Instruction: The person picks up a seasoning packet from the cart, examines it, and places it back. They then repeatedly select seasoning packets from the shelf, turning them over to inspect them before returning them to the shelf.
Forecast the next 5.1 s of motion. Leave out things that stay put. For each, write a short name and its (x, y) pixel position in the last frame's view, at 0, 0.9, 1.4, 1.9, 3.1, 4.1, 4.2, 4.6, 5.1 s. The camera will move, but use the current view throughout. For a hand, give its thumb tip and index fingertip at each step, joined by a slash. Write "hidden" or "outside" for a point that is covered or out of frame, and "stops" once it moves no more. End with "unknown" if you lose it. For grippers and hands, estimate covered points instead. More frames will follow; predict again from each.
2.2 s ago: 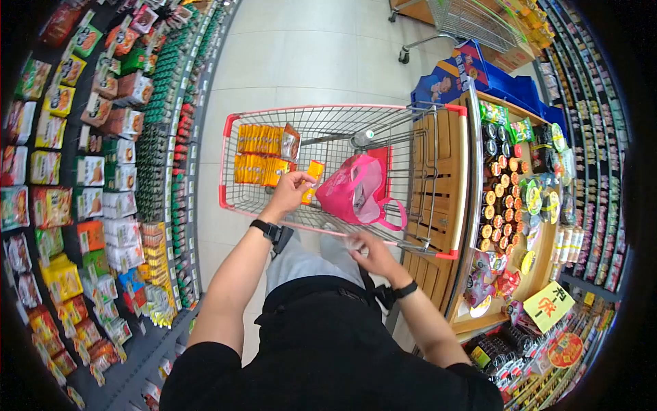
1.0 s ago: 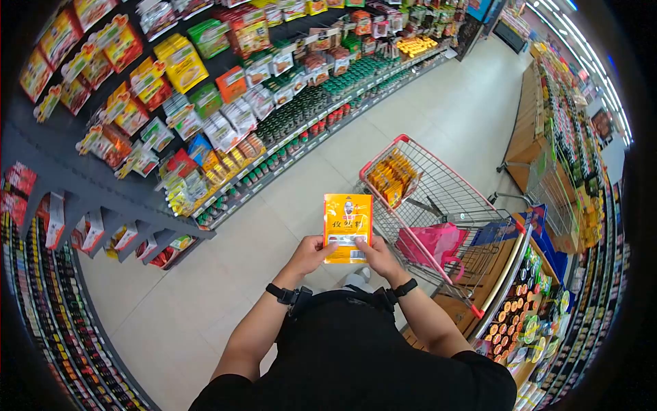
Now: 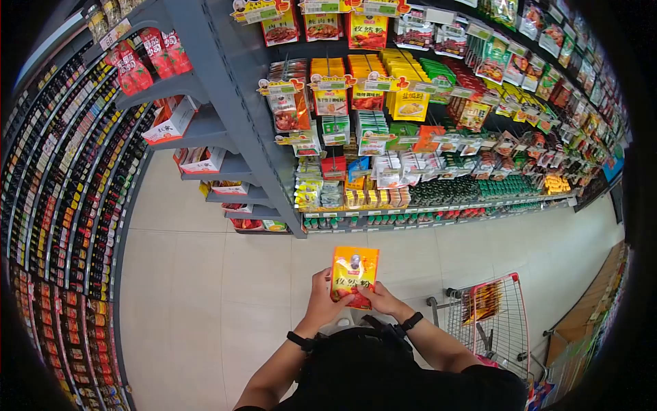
yellow cumin powder packet: (354, 276) (384, 140) (375, 107) (387, 78) (376, 49) (378, 46) (378, 48) (372, 27) (371, 26)
yellow thumbs-up price tags: hidden hidden hidden (362, 9) (356, 1) (355, 6) (355, 6) (347, 10) (347, 10)
left hand: (350, 294)/(338, 272) (391, 172)/(388, 159) (358, 128)/(355, 128) (361, 34)/(362, 28) (353, 8)/outside (344, 27)/(352, 3) (344, 30)/(352, 7) (350, 60)/(355, 41) (300, 123)/(297, 119)
right hand: (358, 287)/(350, 284) (397, 146)/(396, 131) (409, 124)/(407, 125) (400, 99)/(400, 95) (395, 61)/(391, 58) (390, 53)/(399, 46) (389, 54)/(397, 45) (383, 53)/(389, 38) (365, 54)/(367, 50)

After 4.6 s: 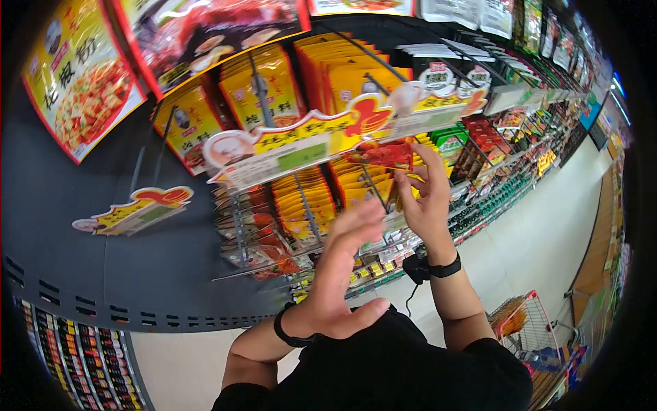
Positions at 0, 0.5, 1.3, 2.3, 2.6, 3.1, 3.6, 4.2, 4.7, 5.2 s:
silver and red seasoning packet: hidden hidden hidden hidden hidden (516, 328) (516, 328) (515, 329) (529, 347) (555, 368)
left hand: (388, 305)/(382, 227) (289, 283)/(283, 278) (285, 254)/(272, 242) (362, 301)/(351, 288) (480, 365)/(477, 362) (500, 388)/(500, 386) (516, 353)/(517, 348) (514, 336)/(512, 334) (533, 345)/(533, 347) (567, 358)/(568, 352)
right hand: (405, 175)/(414, 144) (386, 210)/(390, 204) (344, 277)/(350, 276) (488, 364)/(492, 366) (505, 389)/(508, 391) outside (532, 400)/(536, 398) (543, 388)/(543, 388) (551, 380)/(551, 379) (552, 376)/(553, 364)

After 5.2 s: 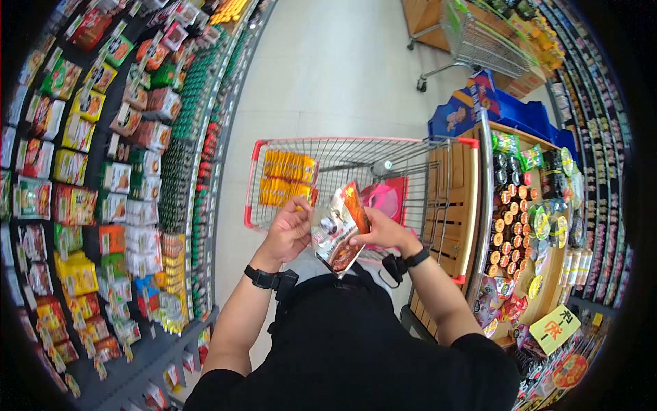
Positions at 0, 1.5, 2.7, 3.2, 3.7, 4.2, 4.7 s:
silver and red seasoning packet: (340, 228) (217, 358) (167, 377) (143, 375) (137, 361) (121, 351) (113, 359)
left hand: (309, 223)/(307, 208) (240, 366)/(230, 357) (195, 383)/(174, 381) (149, 369)/(146, 362) (144, 359)/(142, 356) (127, 351)/(127, 347) (116, 363)/(117, 359)
right hand: (349, 242)/(344, 212) (242, 379)/(228, 366) (167, 371)/(174, 377) (149, 374)/(141, 368) (133, 355)/(131, 351) (115, 347)/(117, 345) (109, 350)/(108, 348)

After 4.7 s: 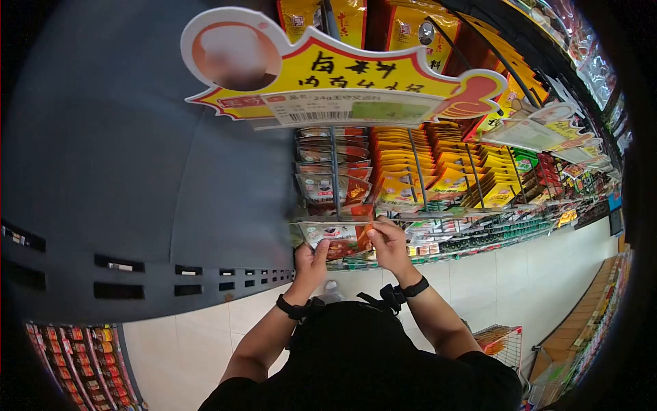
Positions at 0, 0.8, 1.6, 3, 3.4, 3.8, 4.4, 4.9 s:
silver and red seasoning packet: (339, 234) (335, 211) stops
yellow cumin powder packet: hidden hidden hidden (477, 357) (477, 357) (477, 359) (487, 379) (494, 405)
left hand: (327, 239)/(330, 235) (337, 244)/(309, 222) (394, 282)/(395, 265) (483, 390)/(484, 388) (476, 373)/(477, 362) (479, 368)/(479, 361) (493, 380)/(491, 379) (502, 405)/(504, 403)
right hand: (367, 231)/(367, 226) (364, 218)/(364, 214) (418, 283)/(417, 279) outside/(465, 410) outside outside/(483, 410) outside/(486, 410) (492, 410)/(504, 402)

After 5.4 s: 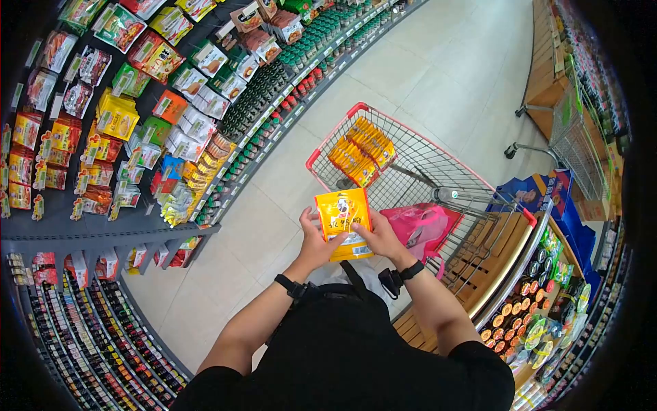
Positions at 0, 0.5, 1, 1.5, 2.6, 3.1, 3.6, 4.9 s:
yellow cumin powder packet: (345, 224) (270, 207) (179, 204) (120, 176) (70, 143) (68, 144) (68, 143) (64, 137)
left hand: (346, 234)/(323, 208) (280, 227)/(281, 217) (170, 231)/(175, 219) (153, 233)/(154, 232) (140, 181)/(143, 179) (126, 182)/(131, 182) (132, 203)/(135, 199) (177, 213)/(179, 212)
right hand: (353, 227)/(351, 211) (278, 233)/(274, 202) (193, 229)/(189, 218) (126, 187)/(125, 183) (73, 141)/(75, 142) (71, 144)/(73, 144) (71, 145)/(73, 141) (139, 220)/(143, 214)

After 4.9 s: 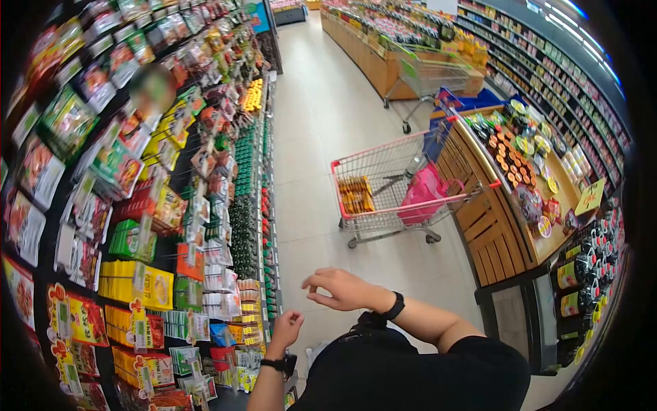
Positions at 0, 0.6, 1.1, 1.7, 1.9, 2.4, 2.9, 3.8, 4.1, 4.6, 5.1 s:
yellow cumin powder packet: hidden (369, 202) (369, 202) (369, 200) (369, 200) (369, 203) (366, 171) (408, 164) (395, 180) (340, 221) (280, 315)
left hand: (303, 318)/(300, 319) (417, 253)/(415, 248) (389, 209)/(382, 204) (380, 207)/(371, 207) (379, 207)/(371, 205) (380, 207)/(376, 208) (361, 171)/(361, 172) (400, 152)/(395, 152) (392, 181)/(377, 182) (354, 231)/(347, 230) (324, 319)/(304, 322)
right hand: (313, 298)/(310, 291) (452, 253)/(451, 249) (447, 227)/(448, 227) (422, 192)/(424, 193) (419, 187)/(421, 187) (420, 179)/(422, 180) (420, 164)/(418, 163) (415, 164)/(403, 162) (402, 174)/(394, 175) (365, 226)/(353, 208) (309, 331)/(291, 329)

